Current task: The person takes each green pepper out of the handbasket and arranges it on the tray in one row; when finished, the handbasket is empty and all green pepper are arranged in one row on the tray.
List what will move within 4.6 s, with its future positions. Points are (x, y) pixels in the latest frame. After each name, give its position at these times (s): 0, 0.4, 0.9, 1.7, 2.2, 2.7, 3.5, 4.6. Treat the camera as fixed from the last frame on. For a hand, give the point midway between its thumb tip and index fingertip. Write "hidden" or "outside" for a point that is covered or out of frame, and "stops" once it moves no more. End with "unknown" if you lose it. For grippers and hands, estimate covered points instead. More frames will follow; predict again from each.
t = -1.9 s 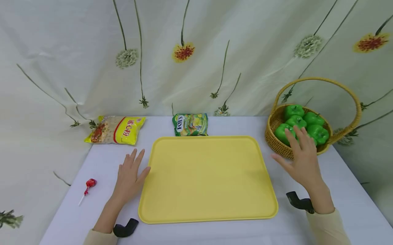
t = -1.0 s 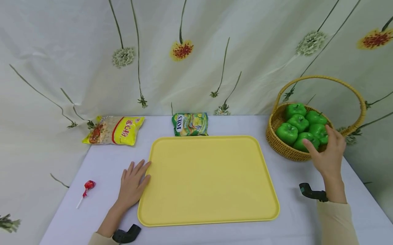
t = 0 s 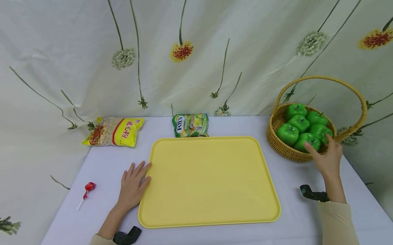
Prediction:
green bell pepper: (307, 142) (307, 142) (308, 143) (313, 135) (269, 136) (207, 147) (158, 160) (157, 162)
right hand: (309, 138) (306, 140) (303, 140) (309, 132) (264, 135) (197, 146) (149, 158) (150, 160)

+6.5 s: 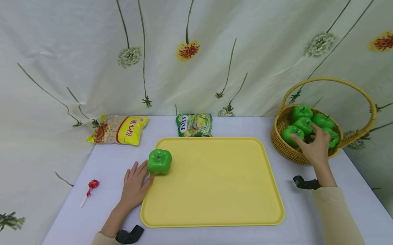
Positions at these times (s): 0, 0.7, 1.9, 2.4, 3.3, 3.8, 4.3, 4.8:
green bell pepper: (292, 135) (293, 135) (301, 130) (271, 135) (188, 160) (184, 162) (180, 163) (179, 163)
right hand: (295, 129) (291, 131) (298, 129) (265, 135) (181, 158) (177, 160) (177, 160) (238, 141)

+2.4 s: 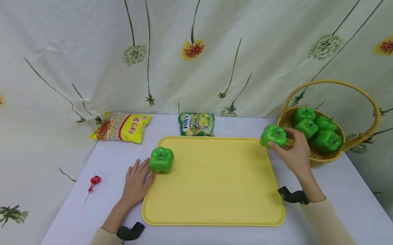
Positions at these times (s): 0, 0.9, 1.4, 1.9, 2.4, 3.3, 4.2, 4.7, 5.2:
green bell pepper: (273, 136) (189, 158) (186, 160) (182, 162) stops
right hand: (268, 136) (183, 157) (179, 159) (179, 159) (240, 141) (311, 115) (305, 119) (299, 122) (299, 125)

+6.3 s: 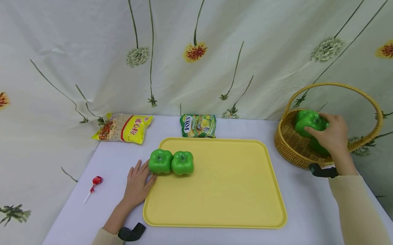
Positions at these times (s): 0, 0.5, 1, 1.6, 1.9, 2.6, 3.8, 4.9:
green bell pepper: (310, 125) (291, 131) (247, 149) (209, 160) (207, 161) stops
right hand: (305, 121) (286, 130) (239, 147) (201, 159) (198, 160) (196, 159) (319, 131) (319, 133)

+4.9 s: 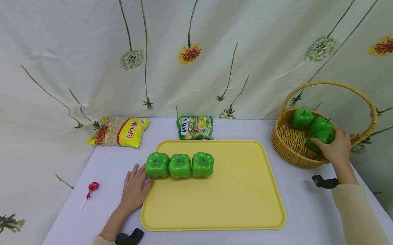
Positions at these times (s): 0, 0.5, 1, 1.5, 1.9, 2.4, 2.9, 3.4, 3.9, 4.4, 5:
green bell pepper: (321, 141) (319, 140) (319, 140) (319, 140) (317, 139) (320, 132) (314, 131) (278, 144) (239, 158) (226, 164) (224, 165)
right hand: (316, 132) (313, 135) (316, 137) (315, 136) (312, 135) (317, 130) (305, 128) (267, 142) (227, 158) (213, 164) (210, 163)

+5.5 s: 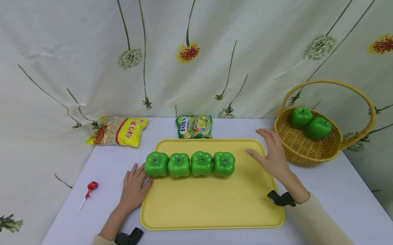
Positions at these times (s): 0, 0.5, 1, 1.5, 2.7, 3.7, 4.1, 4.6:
green bell pepper: (318, 129) (318, 129) (318, 129) (319, 128) (320, 129) (321, 127) (297, 141) (258, 157)
right hand: (245, 141) (315, 121) (320, 122) (318, 123) (317, 125) (318, 125) (293, 140) (253, 157)

